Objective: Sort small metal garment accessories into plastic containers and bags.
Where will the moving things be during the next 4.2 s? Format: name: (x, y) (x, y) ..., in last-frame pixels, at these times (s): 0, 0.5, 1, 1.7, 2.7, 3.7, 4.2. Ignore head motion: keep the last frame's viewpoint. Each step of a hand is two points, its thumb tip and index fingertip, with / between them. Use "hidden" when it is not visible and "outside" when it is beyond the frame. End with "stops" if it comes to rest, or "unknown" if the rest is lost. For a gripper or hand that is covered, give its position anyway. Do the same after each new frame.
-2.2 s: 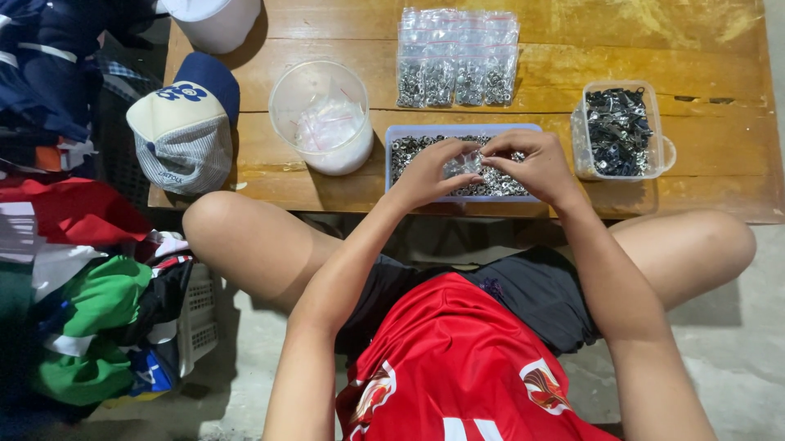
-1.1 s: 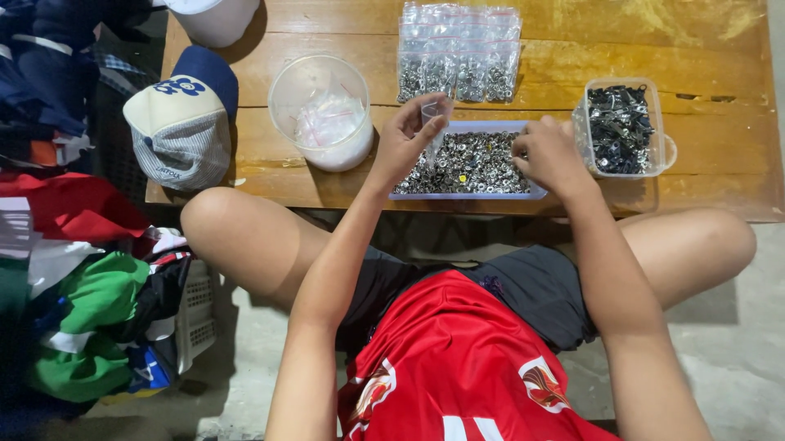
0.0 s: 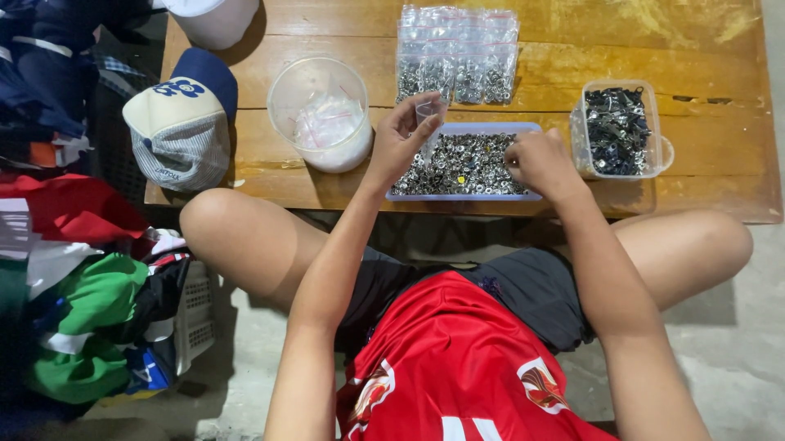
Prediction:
small clear zip bag: (428, 124) (437, 128) (467, 157) (457, 147) (433, 130) (460, 147) (462, 148)
left hand: (442, 119)/(439, 90) (450, 132)/(447, 103) (483, 172)/(483, 141) (468, 149)/(470, 123) (437, 119)/(446, 96) (475, 157)/(473, 129) (473, 155)/(474, 129)
right hand: (510, 166)/(506, 169) (567, 111)/(553, 117) (533, 106)/(515, 110) (525, 120)/(523, 113) (503, 150)/(508, 151) (506, 142)/(501, 135) (493, 125)/(488, 115)

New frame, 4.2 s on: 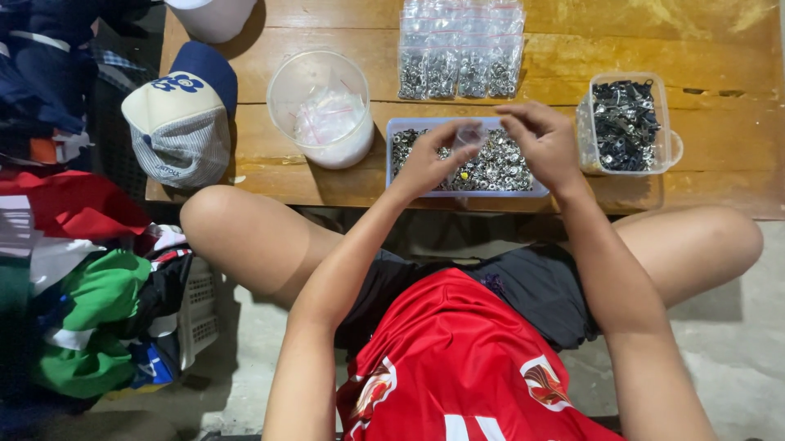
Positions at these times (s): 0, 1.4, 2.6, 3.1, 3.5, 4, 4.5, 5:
small clear zip bag: (466, 141) (393, 105) (416, 107) (428, 117) (423, 114) (421, 115) (425, 117) (447, 137)
left hand: (477, 149)/(479, 121) (376, 88)/(404, 65) (438, 107)/(441, 85) (460, 131)/(454, 98) (456, 124)/(449, 95) (453, 122)/(447, 95) (454, 128)/(448, 100) (464, 153)/(462, 126)
right hand: (499, 118)/(493, 107) (440, 161)/(428, 159) (473, 146)/(464, 123) (482, 151)/(467, 120) (482, 135)/(475, 126) (452, 168)/(455, 166) (457, 155)/(455, 152) (466, 141)/(467, 139)

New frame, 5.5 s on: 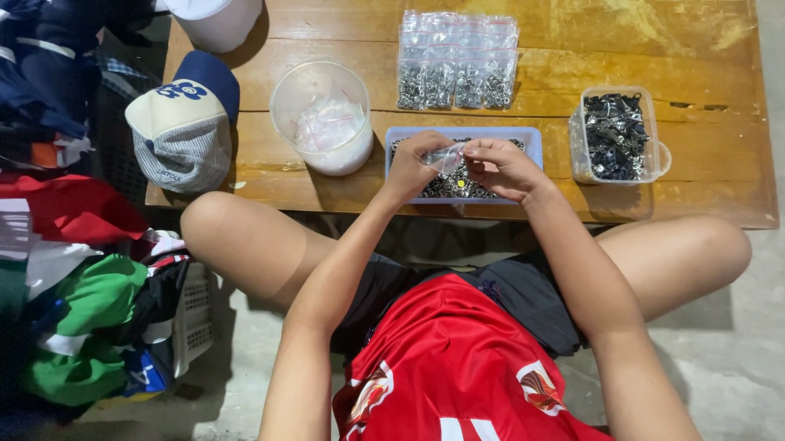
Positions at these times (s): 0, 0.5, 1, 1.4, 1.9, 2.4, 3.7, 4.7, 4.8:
small clear zip bag: (444, 159) (446, 158) (451, 166) (438, 144) (412, 121) (416, 123) (440, 151) (450, 167) (449, 167)
small metal fasteners: hidden hidden hidden (487, 149) hidden hidden (489, 146) (469, 154) (464, 153)
left hand: (459, 158)/(459, 147) (459, 159)/(461, 146) (449, 158)/(456, 150) (456, 151)/(447, 117) (419, 121)/(428, 102) (425, 121)/(429, 106) (467, 159)/(454, 125) (476, 181)/(464, 167) (475, 181)/(464, 167)
right hand: (466, 154)/(461, 152) (467, 154)/(459, 154) (465, 150)/(459, 149) (493, 137)/(480, 137) (429, 189)/(422, 184) (462, 160)/(459, 151) (492, 133)/(480, 133) (496, 129)/(456, 139) (493, 133)/(451, 141)

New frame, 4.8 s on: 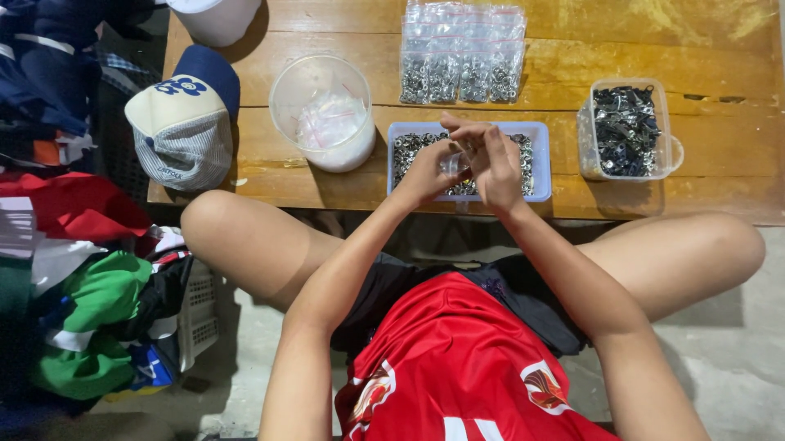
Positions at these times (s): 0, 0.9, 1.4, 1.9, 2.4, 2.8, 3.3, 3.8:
small clear zip bag: (453, 162) (443, 154) (446, 154) (449, 163) (445, 164) (444, 160) (468, 150) (465, 154)
left hand: (479, 176)/(468, 162) (474, 155)/(468, 154) (475, 154)/(470, 154) (472, 172)/(470, 164) (467, 164)/(469, 160) (463, 170)/(459, 169) (471, 169)/(480, 157) (473, 176)/(470, 150)
right hand: (497, 127)/(454, 136) (499, 122)/(491, 118) (486, 147)/(489, 143) (455, 153)/(455, 145) (447, 148)/(453, 149) (450, 156)/(449, 156) (484, 143)/(486, 145) (488, 141)/(486, 148)

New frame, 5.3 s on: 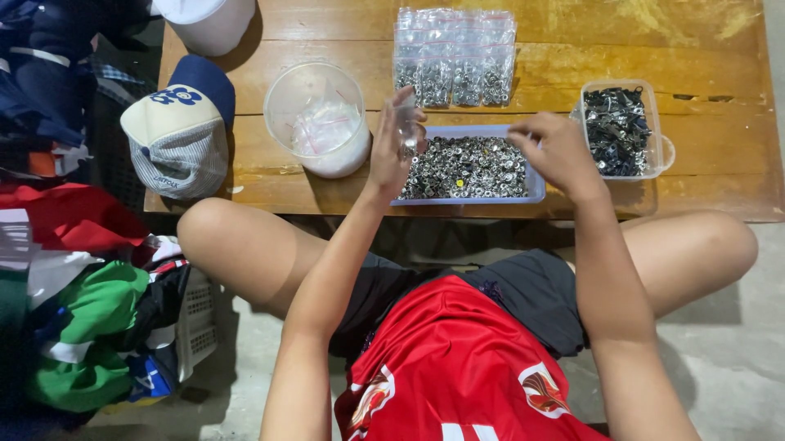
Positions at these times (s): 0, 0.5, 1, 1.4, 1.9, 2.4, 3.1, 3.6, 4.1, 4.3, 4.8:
small clear zip bag: (407, 126) (410, 130) (440, 139) (453, 151) (428, 130) (393, 123) (386, 114) (395, 121) (433, 151) (439, 152) (439, 153)
left hand: (387, 106)/(411, 89) (393, 114)/(427, 104) (436, 137)/(452, 119) (462, 158)/(465, 131) (413, 129)/(440, 109) (364, 108)/(402, 88) (406, 133)/(387, 80) (410, 130)/(403, 95) (452, 158)/(446, 140) (456, 161)/(456, 139) (453, 161)/(453, 146)
right hand: (510, 134)/(507, 129) (498, 163)/(498, 162) (512, 132)/(505, 135) (488, 138)/(488, 133) (522, 128)/(518, 119) (531, 158)/(526, 156) (453, 155)/(451, 151) (435, 155)/(437, 150) (448, 162)/(452, 159) (455, 154)/(459, 151) (456, 151)/(457, 149)

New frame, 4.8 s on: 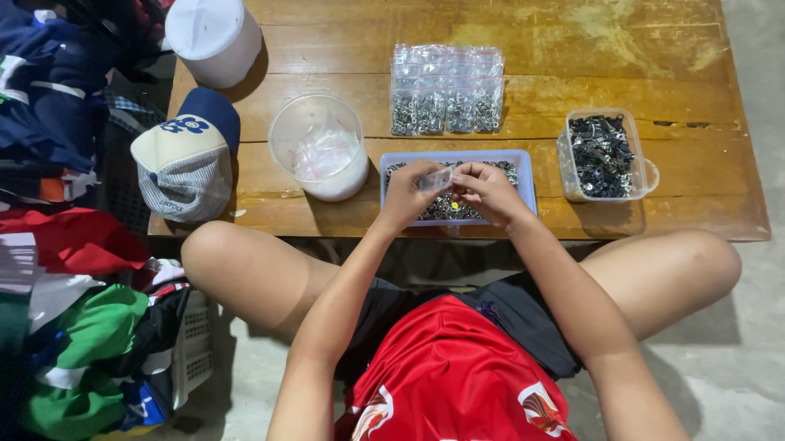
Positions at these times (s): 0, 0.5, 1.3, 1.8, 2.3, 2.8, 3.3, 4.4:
small clear zip bag: (434, 180) (425, 172) (419, 170) (434, 176) (447, 180) (420, 159) (372, 142) (382, 149)
left hand: (448, 187)/(448, 173) (447, 174)/(443, 170) (447, 175)/(443, 164) (428, 162)/(448, 157) (445, 179)/(462, 174) (408, 149)/(437, 146) (399, 157)/(381, 115) (396, 158)/(391, 124)
right hand: (451, 178)/(452, 176) (454, 173)/(450, 173) (447, 182)/(444, 168) (469, 158)/(469, 152) (462, 169)/(461, 163) (478, 155)/(467, 153) (430, 186)/(425, 179) (402, 183)/(407, 184)

